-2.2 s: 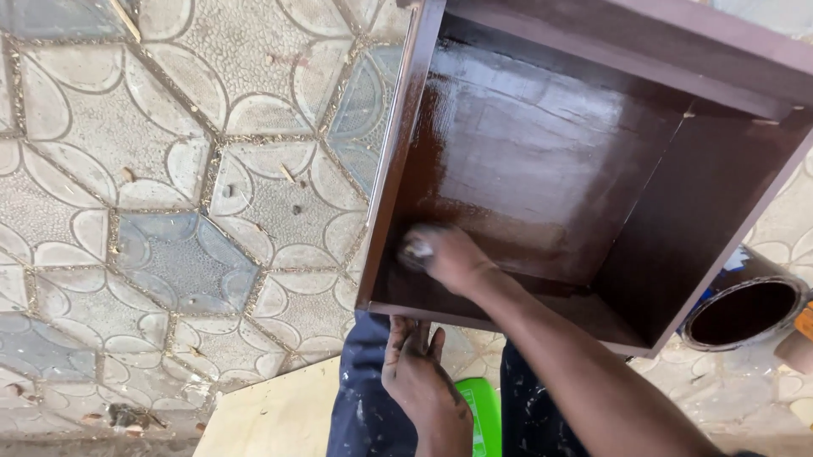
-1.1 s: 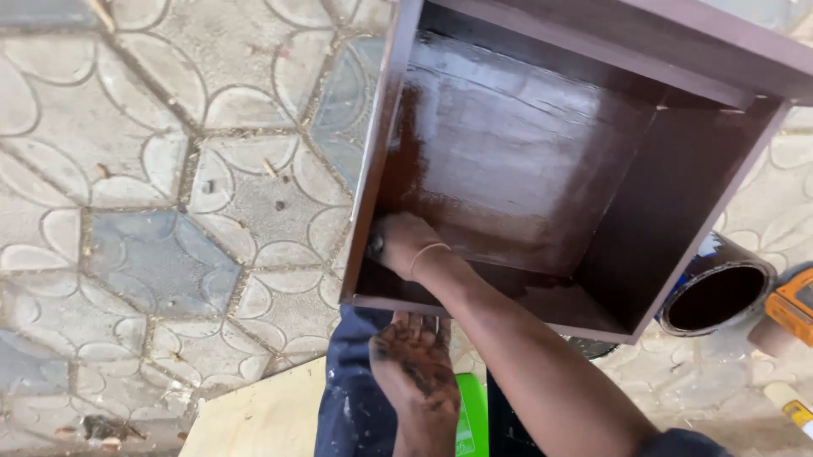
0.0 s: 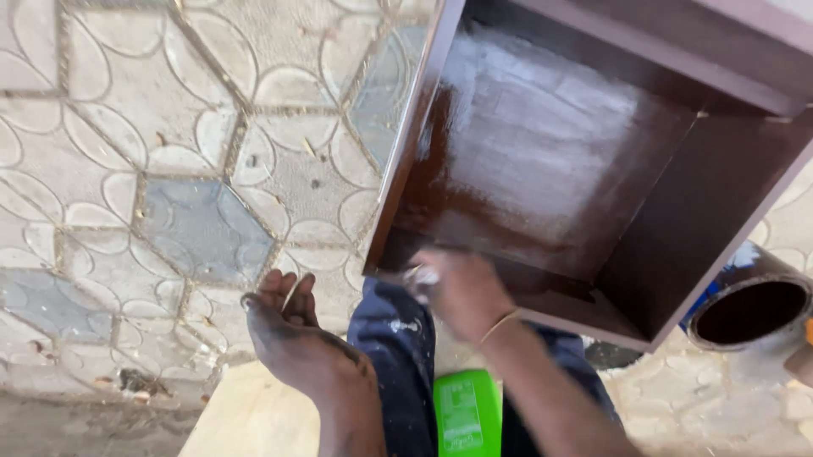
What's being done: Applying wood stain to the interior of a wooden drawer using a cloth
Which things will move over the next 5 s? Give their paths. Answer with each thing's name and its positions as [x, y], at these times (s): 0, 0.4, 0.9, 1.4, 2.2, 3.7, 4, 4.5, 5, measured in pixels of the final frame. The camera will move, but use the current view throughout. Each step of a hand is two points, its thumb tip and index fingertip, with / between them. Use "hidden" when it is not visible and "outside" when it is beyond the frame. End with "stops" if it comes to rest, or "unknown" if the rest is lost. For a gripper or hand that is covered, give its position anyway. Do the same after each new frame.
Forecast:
stain-soaked cloth pad: [420, 278] [571, 344] [541, 343] [489, 335] [388, 282] [539, 377] [699, 414] [585, 322] [757, 396]
left hand: [256, 300]/[283, 274] [282, 287]/[323, 260] [391, 259]/[430, 255] [464, 263]/[493, 268] [312, 269]/[350, 266] [463, 268]/[485, 274] [513, 277]/[530, 285] [505, 274]/[522, 282] [657, 371]/[653, 354]
right hand: [413, 284]/[409, 263] [566, 360]/[551, 328] [533, 376]/[541, 326] [491, 362]/[497, 320] [401, 296]/[400, 279] [554, 388]/[546, 353] [701, 410]/[706, 400] [586, 339]/[578, 339] [756, 405]/[785, 386]

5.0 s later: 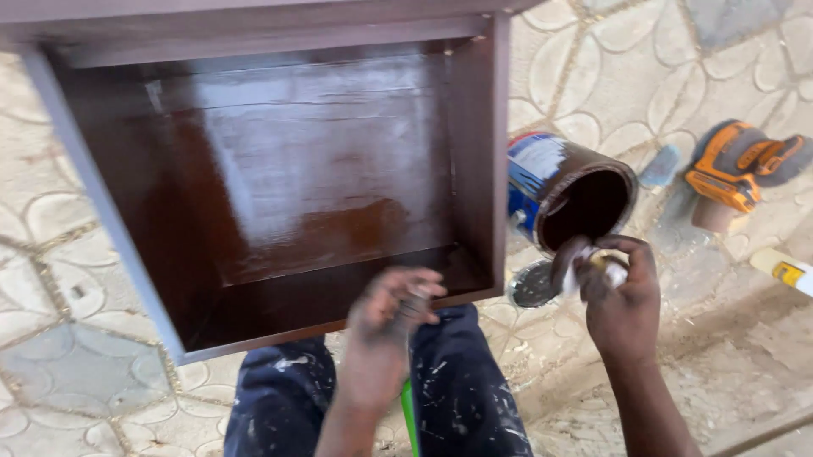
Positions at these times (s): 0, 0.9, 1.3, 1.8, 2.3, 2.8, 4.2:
stain-soaked cloth pad: [584, 265] [598, 189] [608, 216] [606, 234] [598, 253] [460, 235] [383, 276]
left hand: [426, 298]/[431, 281] [590, 325]/[583, 315] [568, 306]/[569, 297] [525, 292]/[531, 281] [361, 272]/[379, 264] [290, 282]/[304, 272] [217, 291]/[229, 279]
right hand: [586, 274]/[603, 244] [593, 193]/[594, 184] [626, 207]/[620, 199] [604, 216]/[587, 224] [588, 238]/[567, 230] [451, 227]/[465, 227] [395, 277]/[387, 277]

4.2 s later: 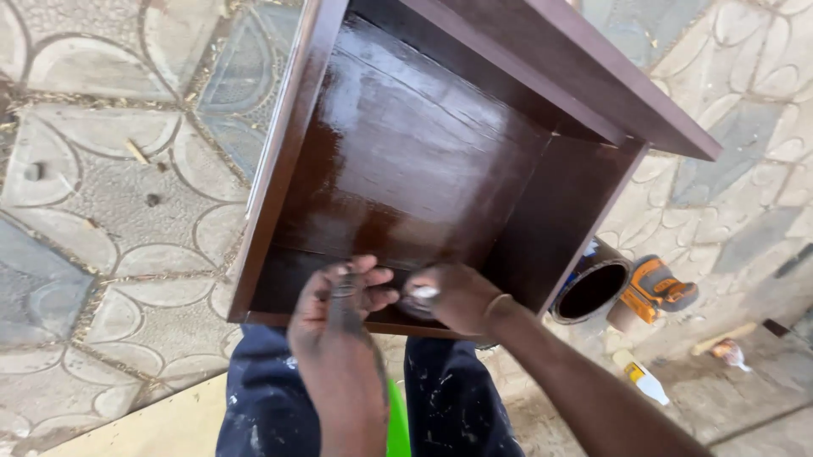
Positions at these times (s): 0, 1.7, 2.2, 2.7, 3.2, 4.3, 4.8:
stain-soaked cloth pad: [420, 296] [404, 270] [486, 327] [501, 355] [588, 308] [636, 177] [564, 345]
left hand: [347, 271]/[368, 262] [205, 284]/[222, 272] [396, 256]/[406, 252] [520, 280]/[528, 283] [582, 320]/[568, 314] [596, 307]/[584, 302] [585, 305]/[569, 305]
right hand: [438, 301]/[421, 297] [408, 267]/[400, 262] [487, 331]/[498, 329] [495, 374]/[505, 344] [579, 316]/[594, 299] [658, 168]/[659, 173] [563, 342]/[556, 332]

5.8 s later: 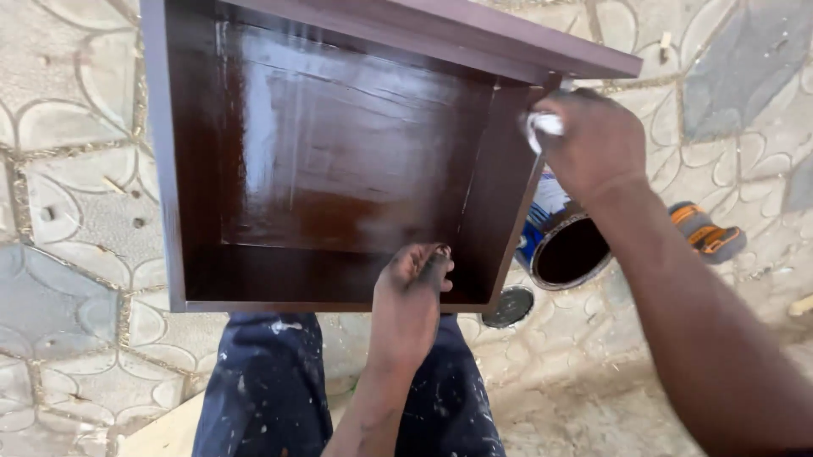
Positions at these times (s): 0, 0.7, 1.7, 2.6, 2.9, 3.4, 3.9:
stain-soaked cloth pad: [542, 126] [575, 282] [572, 225] [573, 259] [576, 230] [568, 234] [570, 260]
left hand: [436, 251]/[448, 245] [493, 297]/[494, 290] [571, 322]/[554, 304] [569, 328]/[556, 313] [570, 331]/[558, 316] [567, 325]/[554, 310] [561, 318]/[551, 303]
right hand: [533, 138]/[542, 123] [573, 283]/[589, 269] [570, 228]/[571, 223] [578, 246]/[568, 240] [565, 235]/[572, 227] [582, 229]/[572, 223] [574, 246]/[574, 256]

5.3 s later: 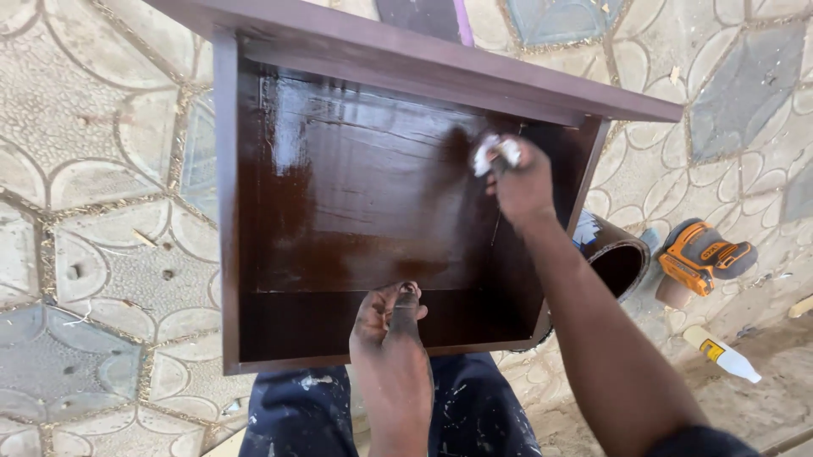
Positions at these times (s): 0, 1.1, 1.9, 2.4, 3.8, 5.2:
stain-soaked cloth pad: [492, 154] [476, 206] [467, 229] [429, 137] [412, 245] [609, 295]
left hand: [406, 294]/[419, 294] [368, 273]/[380, 267] [409, 243]/[421, 237] [366, 235]/[376, 227] [408, 271]/[412, 260] [640, 371]/[616, 354]
right hand: [496, 166]/[495, 145] [499, 194]/[495, 190] [476, 230]/[472, 231] [428, 148]/[434, 144] [407, 244]/[430, 221] [624, 288]/[611, 279]

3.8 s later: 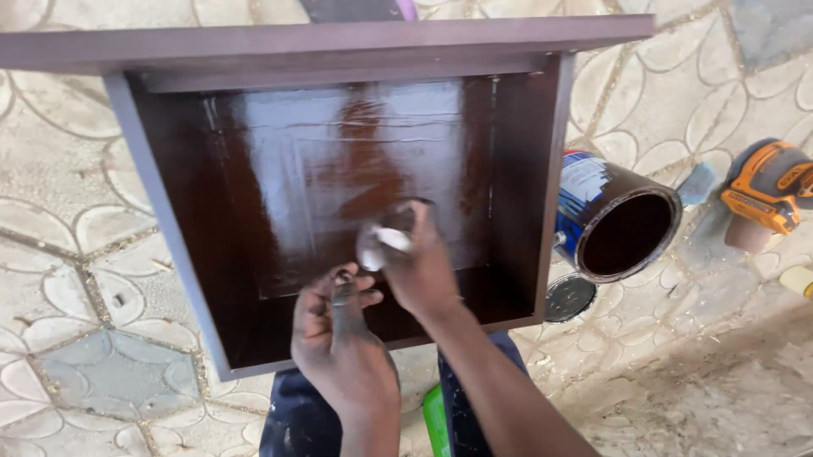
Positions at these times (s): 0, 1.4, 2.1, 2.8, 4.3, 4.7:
stain-soaked cloth pad: [381, 244] [645, 252] [634, 267] [550, 286] [511, 303] [399, 288]
left hand: [350, 283]/[353, 271] [655, 348]/[633, 328] [542, 306]/[537, 302] [288, 333]/[290, 329] [247, 338]/[252, 331] [223, 342]/[231, 334]
right hand: [374, 245]/[400, 214] [663, 241]/[646, 232] [630, 251]/[616, 256] [555, 283]/[533, 272] [517, 306]/[512, 301] [474, 276]/[474, 277]

